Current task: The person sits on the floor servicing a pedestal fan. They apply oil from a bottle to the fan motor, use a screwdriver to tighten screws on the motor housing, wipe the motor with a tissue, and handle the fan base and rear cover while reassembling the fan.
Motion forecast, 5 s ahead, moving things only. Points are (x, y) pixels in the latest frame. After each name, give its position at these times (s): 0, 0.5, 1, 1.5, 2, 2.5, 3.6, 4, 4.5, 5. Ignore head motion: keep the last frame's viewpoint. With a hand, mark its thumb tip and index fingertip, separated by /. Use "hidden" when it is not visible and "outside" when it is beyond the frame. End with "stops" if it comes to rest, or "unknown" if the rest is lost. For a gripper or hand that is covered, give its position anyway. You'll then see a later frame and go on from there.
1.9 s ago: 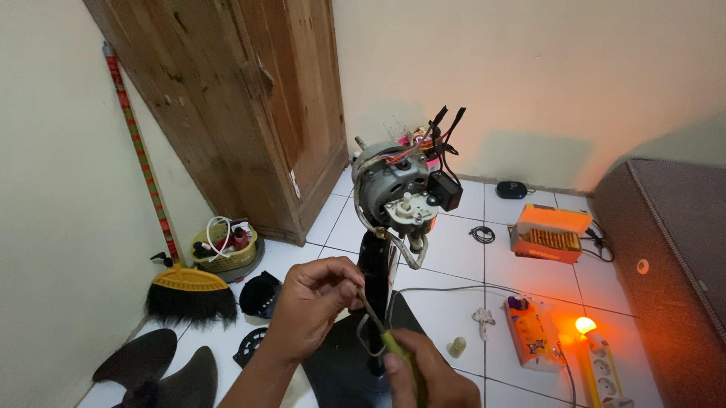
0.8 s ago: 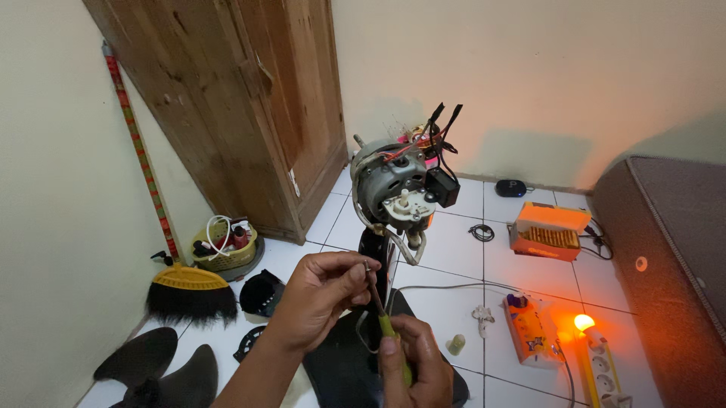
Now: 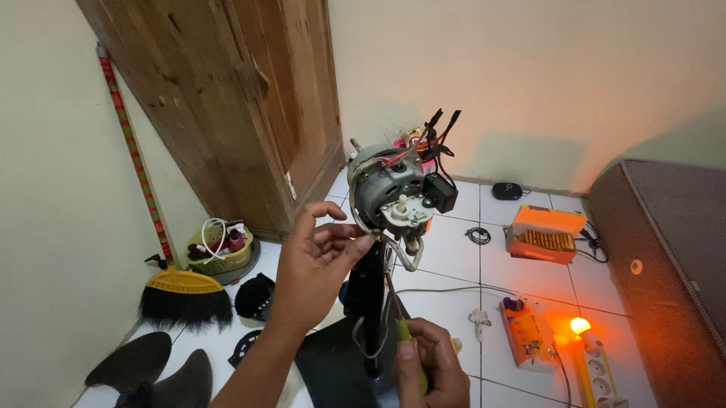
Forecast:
green-handled screwdriver: (403, 329) (411, 324) (428, 309) (429, 312) (428, 312) (427, 309) (424, 285) (423, 283) (419, 285) (427, 281)
small metal screw: (387, 275) (397, 259) (398, 246) (396, 248) (393, 247) (393, 247) hidden hidden hidden hidden
left hand: (368, 244)/(346, 218) (380, 236)/(357, 226) (385, 235)/(356, 204) (385, 251)/(372, 229) (384, 251)/(386, 235) (387, 252)/(388, 237) (387, 246)/(385, 235) (384, 246)/(380, 237) (379, 246)/(377, 237) (386, 242)/(381, 235)
right hand: (406, 343)/(408, 323) (417, 337)/(421, 317) (432, 328)/(441, 300) (437, 330)/(441, 303) (437, 336)/(443, 307) (437, 332)/(443, 305) (428, 310)/(438, 279) (428, 311)/(434, 273) (425, 312)/(431, 272) (430, 315)/(445, 283)

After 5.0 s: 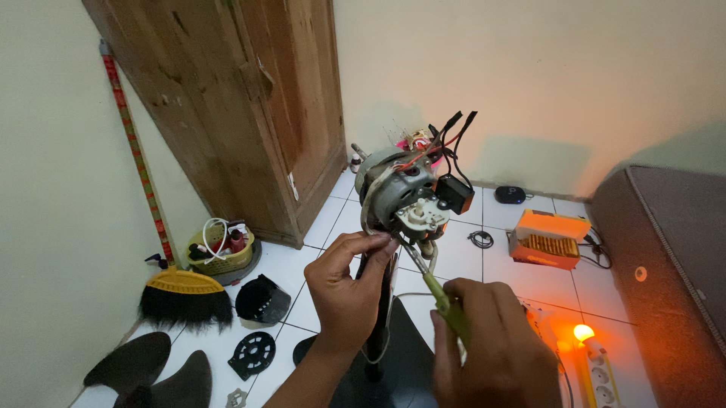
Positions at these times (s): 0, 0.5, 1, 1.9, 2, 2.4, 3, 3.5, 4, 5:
green-handled screwdriver: (433, 284) (438, 277) (436, 274) (425, 279) (425, 277) (420, 277) (442, 272) (450, 270) (454, 266) (452, 261)
left hand: (392, 245)/(387, 237) (393, 242)/(390, 235) (392, 236)/(388, 227) (384, 236)/(376, 221) (384, 237)/(354, 209) (380, 217)/(364, 149) (394, 217)/(365, 157) stops
right hand: (436, 318)/(451, 287) (451, 299)/(477, 277) (446, 305)/(461, 287) (416, 304)/(453, 277) (429, 308)/(446, 289) (415, 302)/(447, 276) (446, 297)/(464, 281) (457, 295)/(477, 283) (464, 290)/(479, 274) (464, 285)/(480, 281)

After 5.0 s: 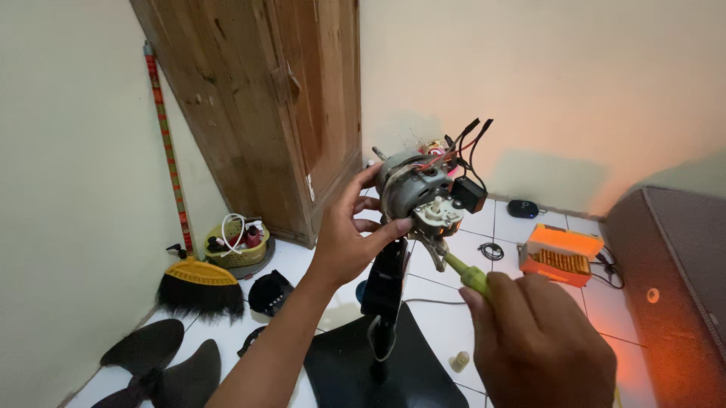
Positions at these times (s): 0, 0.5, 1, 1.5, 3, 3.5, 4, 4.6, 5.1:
left hand: (409, 225)/(385, 166) (410, 224)/(384, 164) (410, 224)/(384, 169) (416, 241)/(388, 168) (418, 237)/(393, 171) stops
right hand: (475, 295)/(492, 292) (467, 297)/(486, 288) (478, 299)/(494, 284) (472, 301)/(495, 280) (489, 311)/(505, 306) (474, 307)/(494, 292) (484, 299)/(499, 285) (475, 299)/(501, 305) (471, 290)/(495, 283)

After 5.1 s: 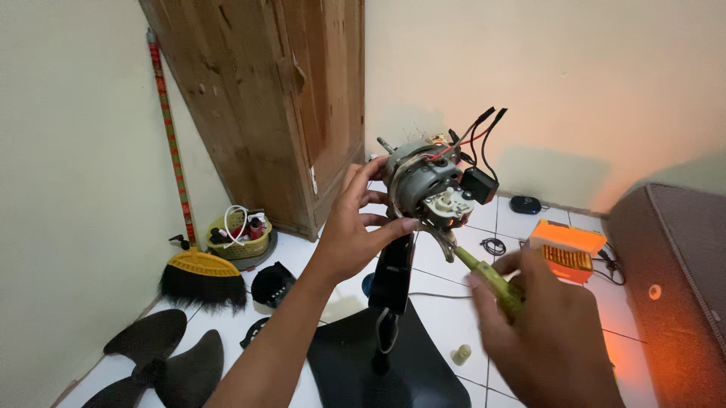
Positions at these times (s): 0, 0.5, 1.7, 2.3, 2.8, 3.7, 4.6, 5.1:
green-handled screwdriver: (476, 266) (460, 262) (509, 370) outside outside (494, 207) (483, 178) (472, 183)
pedestal fan with exposed motor: (428, 184) (421, 186) (420, 184) (420, 184) (420, 184) (428, 178) (422, 190) (416, 193)
crumpled white tissue: hidden hidden hidden outside (421, 394) (367, 152) (383, 168) (355, 144)
left hand: (418, 226)/(390, 160) (412, 225)/(383, 159) (375, 258)/(333, 195) (345, 392)/(367, 391) (337, 388)/(362, 362) (357, 161)/(356, 144) (378, 178)/(386, 164) (354, 161)/(355, 143)
right hand: (474, 285)/(498, 278) (458, 286)/(484, 295) (492, 335)/(505, 334) outside outside (467, 222)/(500, 182) (441, 186)/(455, 179) (439, 187)/(456, 183)

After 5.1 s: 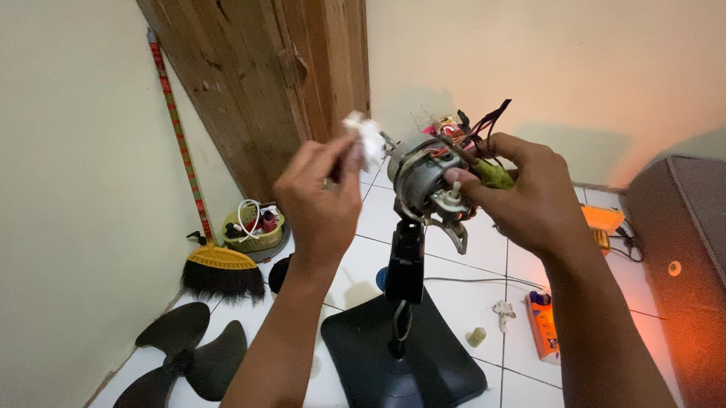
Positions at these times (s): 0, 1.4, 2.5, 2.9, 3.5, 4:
green-handled screwdriver: (485, 170) (476, 173) (482, 170) (485, 172) (414, 309) (440, 276)
pedestal fan with exposed motor: (428, 181) (434, 191) (432, 176) (426, 176) (428, 178) (415, 172)
crumpled white tissue: (365, 138) (412, 169) (414, 186) (405, 208) (351, 209) (327, 175)
left hand: (365, 155)/(365, 137) (406, 183)/(406, 167) (408, 207)/(406, 196) (394, 216)/(395, 212) (349, 214)/(349, 211) (333, 196)/(323, 188)
right hand: (452, 176)/(469, 171) (445, 176)/(461, 168) (445, 177)/(463, 174) (447, 177)/(463, 172) (390, 291)/(437, 270) (420, 285)/(420, 251)

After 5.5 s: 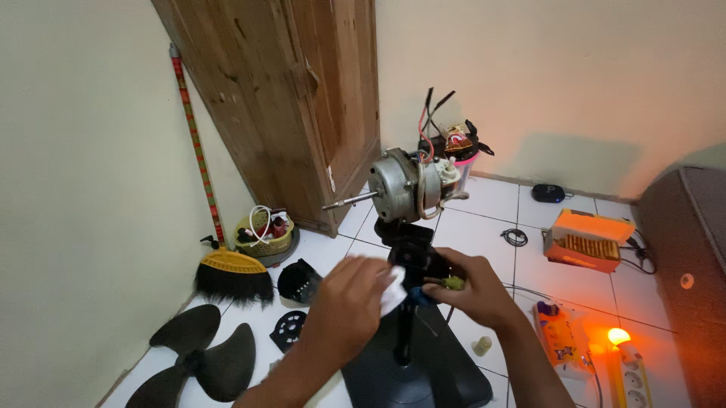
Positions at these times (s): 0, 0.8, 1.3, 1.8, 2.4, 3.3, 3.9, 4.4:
green-handled screwdriver: (449, 282) (467, 347) (573, 386) (510, 346) hidden hidden hidden hidden
pedestal fan with exposed motor: (408, 188) (433, 188) (437, 191) (435, 191) (424, 201) (433, 207) (413, 205) (417, 215)
crumpled white tissue: (394, 290) (389, 252) (385, 245) (381, 261) (362, 248) (354, 170) (326, 203) (351, 264)
left hand: (388, 280)/(386, 277) (432, 284)/(392, 247) (410, 292)/(399, 236) (419, 285)/(387, 243) (384, 284)/(384, 230) (408, 165)/(394, 156) (374, 184)/(371, 180) (385, 235)/(383, 219)
right hand: (426, 290)/(424, 258) (437, 342)/(444, 304) (541, 383)/(544, 375) (505, 354)/(500, 360) outside (443, 399)/(447, 371) (425, 218)/(432, 201) (429, 215)/(430, 201)

